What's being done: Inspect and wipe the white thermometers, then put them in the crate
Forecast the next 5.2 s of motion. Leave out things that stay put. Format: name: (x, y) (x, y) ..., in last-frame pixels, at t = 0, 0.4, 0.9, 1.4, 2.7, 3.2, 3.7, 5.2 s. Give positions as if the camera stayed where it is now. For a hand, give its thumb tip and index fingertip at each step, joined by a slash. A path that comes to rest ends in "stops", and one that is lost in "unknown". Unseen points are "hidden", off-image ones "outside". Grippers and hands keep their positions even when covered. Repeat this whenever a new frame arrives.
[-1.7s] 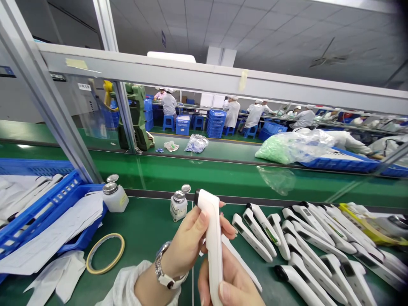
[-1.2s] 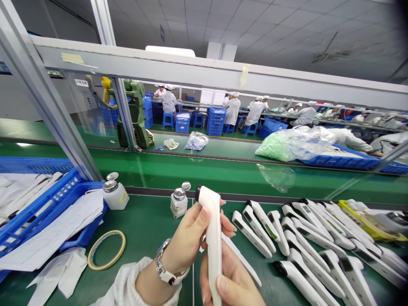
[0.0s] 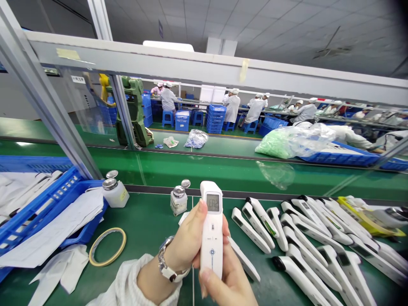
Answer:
white infrared thermometer: (212, 231) (220, 233) (216, 234) (213, 237) (198, 218) (198, 220) (196, 221) (204, 221)
white infrared thermometer: (242, 256) (242, 256) (242, 256) (242, 256) hidden hidden (215, 215) (220, 219)
left hand: (202, 200)/(229, 219) (226, 231)/(230, 220) (205, 201)/(231, 212) (201, 199)/(225, 199) (188, 188)/(218, 190) (190, 185)/(217, 188) (191, 184)/(219, 190) (206, 205)/(201, 181)
right hand: (203, 265)/(202, 238) (223, 268)/(206, 263) (207, 268)/(201, 237) (208, 274)/(204, 236) unknown

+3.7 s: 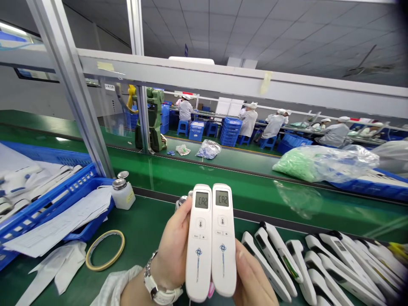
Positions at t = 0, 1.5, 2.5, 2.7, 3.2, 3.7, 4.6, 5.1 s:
white infrared thermometer: (200, 241) (209, 245) (209, 244) (210, 240) (210, 240) (213, 250) (204, 221) (207, 231)
white infrared thermometer: (223, 239) (226, 244) (231, 243) (230, 235) (229, 235) (234, 243) (232, 222) (238, 231)
left hand: (198, 196)/(229, 207) (213, 224)/(209, 194) (215, 218)/(218, 203) (212, 216)/(214, 197) (211, 217)/(216, 199) (214, 232)/(220, 198) (208, 205)/(199, 186) (203, 215)/(209, 197)
right hand: (235, 245)/(220, 235) (226, 274)/(227, 222) (233, 258)/(234, 225) (231, 246)/(228, 217) (240, 240)/(228, 214) (226, 259)/(228, 221) (231, 242)/(236, 214) (239, 241)/(233, 218)

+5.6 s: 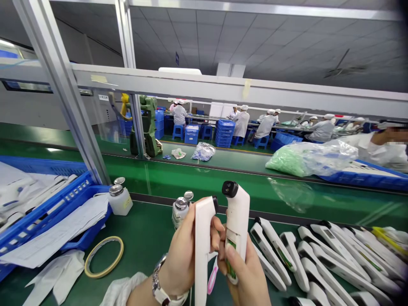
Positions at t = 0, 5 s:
white infrared thermometer: (203, 247) (213, 207)
white infrared thermometer: (237, 229) (235, 207)
left hand: (197, 204)/(224, 227) (232, 210)/(218, 200)
right hand: (226, 242)/(222, 231) (252, 221)/(242, 210)

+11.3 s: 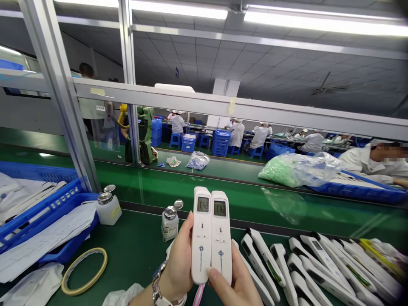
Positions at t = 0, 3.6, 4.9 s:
white infrared thermometer: (201, 235) (203, 244) (114, 206)
white infrared thermometer: (221, 237) (216, 242) (125, 200)
white wiping cloth: (170, 251) (170, 251) (160, 203)
left hand: (195, 212)/(221, 217) (199, 221)/(201, 210) (91, 191)/(107, 179)
right hand: (212, 256)/(217, 238) (208, 268)/(215, 228) (163, 210)/(155, 214)

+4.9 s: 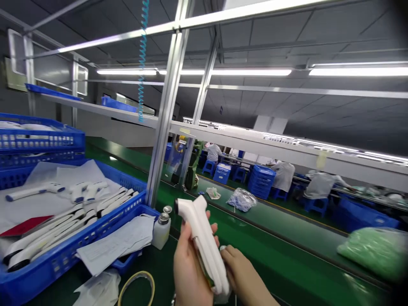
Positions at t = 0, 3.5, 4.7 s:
white infrared thermometer: (201, 245) outside outside
white infrared thermometer: (211, 242) outside hidden
white wiping cloth: (223, 251) outside hidden
left hand: (185, 222)/(191, 211) outside/(313, 301) outside
right hand: (222, 260)/(212, 262) outside unknown

